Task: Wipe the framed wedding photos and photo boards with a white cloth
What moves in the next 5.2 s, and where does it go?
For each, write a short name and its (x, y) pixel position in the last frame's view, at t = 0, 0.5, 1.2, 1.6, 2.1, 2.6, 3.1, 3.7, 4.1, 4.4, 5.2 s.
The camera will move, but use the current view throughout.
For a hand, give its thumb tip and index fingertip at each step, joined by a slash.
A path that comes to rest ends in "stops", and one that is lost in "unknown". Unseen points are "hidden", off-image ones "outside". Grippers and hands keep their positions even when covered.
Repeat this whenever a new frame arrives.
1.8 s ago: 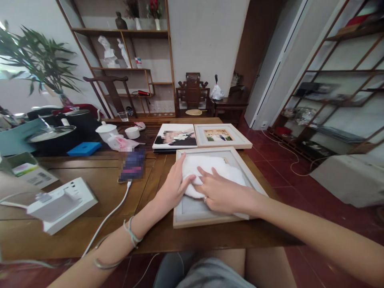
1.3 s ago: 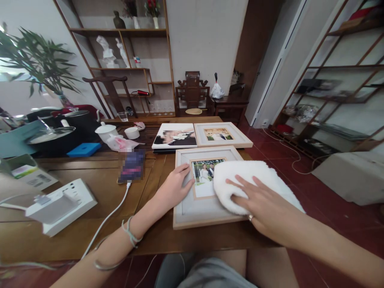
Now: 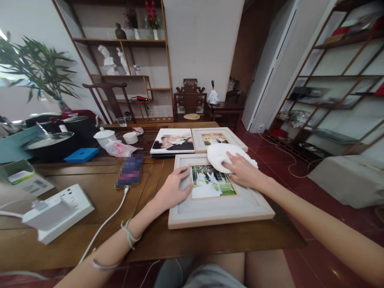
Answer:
white fluffy cloth: (229, 158) (240, 185) (224, 157) (226, 211) (218, 155) (233, 209) (220, 153) (229, 208) (216, 156) (219, 180) (213, 161)
right hand: (235, 172)/(222, 167) (248, 210)/(225, 200) (222, 171)/(209, 163) (238, 242)/(210, 226) (223, 171)/(209, 163) (264, 238)/(224, 233) (225, 165)/(207, 159) (247, 242)/(212, 230) (216, 171)/(201, 164) (226, 200)/(201, 195) (212, 177)/(195, 169)

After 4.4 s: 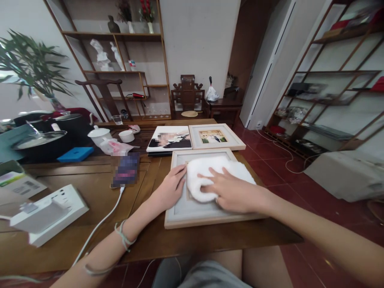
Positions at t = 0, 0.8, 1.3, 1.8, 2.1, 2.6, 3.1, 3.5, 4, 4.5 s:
white fluffy cloth: (216, 178) (211, 159) (221, 205) (204, 182) (220, 197) (248, 175) (206, 161) (235, 156) (228, 171) (229, 166)
left hand: (186, 178)/(191, 169) (184, 178)/(191, 170) (182, 178)/(188, 170) (175, 169)/(181, 161) (184, 175)/(187, 172) (188, 179)/(189, 171) (194, 185)/(193, 173) (192, 185)/(189, 170) (190, 183)/(188, 168) (191, 185)/(190, 172)
right hand: (223, 198)/(199, 193) (209, 175)/(193, 166) (235, 236)/(204, 229) (203, 208)/(182, 204) (233, 228)/(208, 223) (266, 200)/(241, 194) (205, 175)/(192, 175) (242, 166)/(232, 170) (232, 192)/(213, 183) (235, 186)/(216, 171)

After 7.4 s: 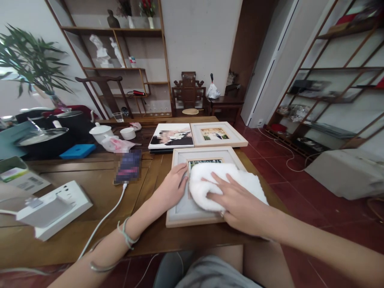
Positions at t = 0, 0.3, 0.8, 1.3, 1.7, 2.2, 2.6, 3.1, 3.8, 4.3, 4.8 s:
white fluffy cloth: (223, 186) (211, 156) (218, 193) (239, 144) (196, 158) (235, 148) (228, 159) (228, 201) (218, 173) (223, 168) (226, 182)
left hand: (188, 176)/(191, 168) (189, 174)/(191, 160) (189, 173)/(189, 163) (191, 179)/(192, 170) (190, 179)/(194, 174) (190, 179)/(191, 171) stops
right hand: (230, 211)/(203, 198) (206, 173)/(190, 163) (228, 219)/(203, 223) (241, 159)/(234, 156) (200, 167)/(183, 165) (246, 157)/(233, 160) (229, 176)/(212, 169) (246, 231)/(218, 224) (233, 195)/(211, 186) (235, 189)/(214, 180) (244, 204)/(216, 199)

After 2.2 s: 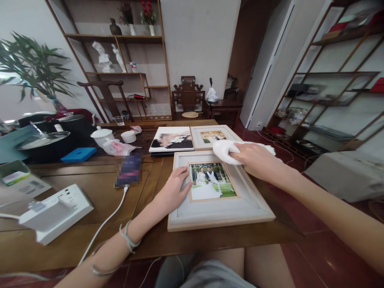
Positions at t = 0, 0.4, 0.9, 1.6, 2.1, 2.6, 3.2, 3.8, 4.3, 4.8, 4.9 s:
white fluffy cloth: (236, 150) (229, 161) (229, 203) (219, 176) (223, 171) (226, 184) (218, 159) (231, 205) (220, 154) (233, 210) (230, 203)
right hand: (246, 160)/(234, 162) (230, 179)/(213, 171) (248, 234)/(220, 226) (234, 197)/(213, 188) (236, 191)/(215, 183) (245, 207)/(217, 202) (227, 175)/(209, 169) (261, 232)/(227, 228) (222, 169)/(205, 162) (260, 240)/(222, 235) (253, 232)/(215, 223)

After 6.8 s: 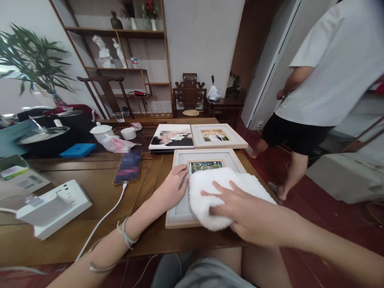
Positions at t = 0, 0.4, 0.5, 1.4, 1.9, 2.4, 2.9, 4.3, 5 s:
white fluffy cloth: (226, 196) (223, 185) (221, 172) (244, 196) (204, 158) (235, 158) (225, 158) (224, 185) (219, 145)
right hand: (241, 222)/(208, 218) (232, 210)/(202, 196) (224, 193)/(201, 179) (253, 226)/(224, 217) (211, 172)/(191, 167) (248, 170)/(233, 174) (232, 175)/(217, 169) (244, 206)/(217, 201) (228, 162)/(211, 156)

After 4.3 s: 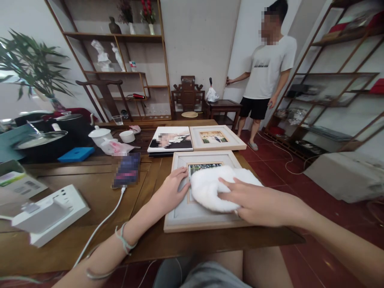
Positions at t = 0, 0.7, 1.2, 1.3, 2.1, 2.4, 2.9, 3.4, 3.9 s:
white fluffy cloth: (223, 187) (218, 147) (225, 200) (225, 206) (223, 184) (229, 213) (220, 162) (224, 206) (220, 166)
right hand: (243, 208)/(217, 204) (226, 164)/(210, 158) (244, 223)/(216, 220) (246, 233)/(216, 228) (234, 208)/(208, 201) (252, 250)/(209, 235) (223, 174)/(208, 171) (231, 236)/(205, 227) (223, 183)/(204, 176)

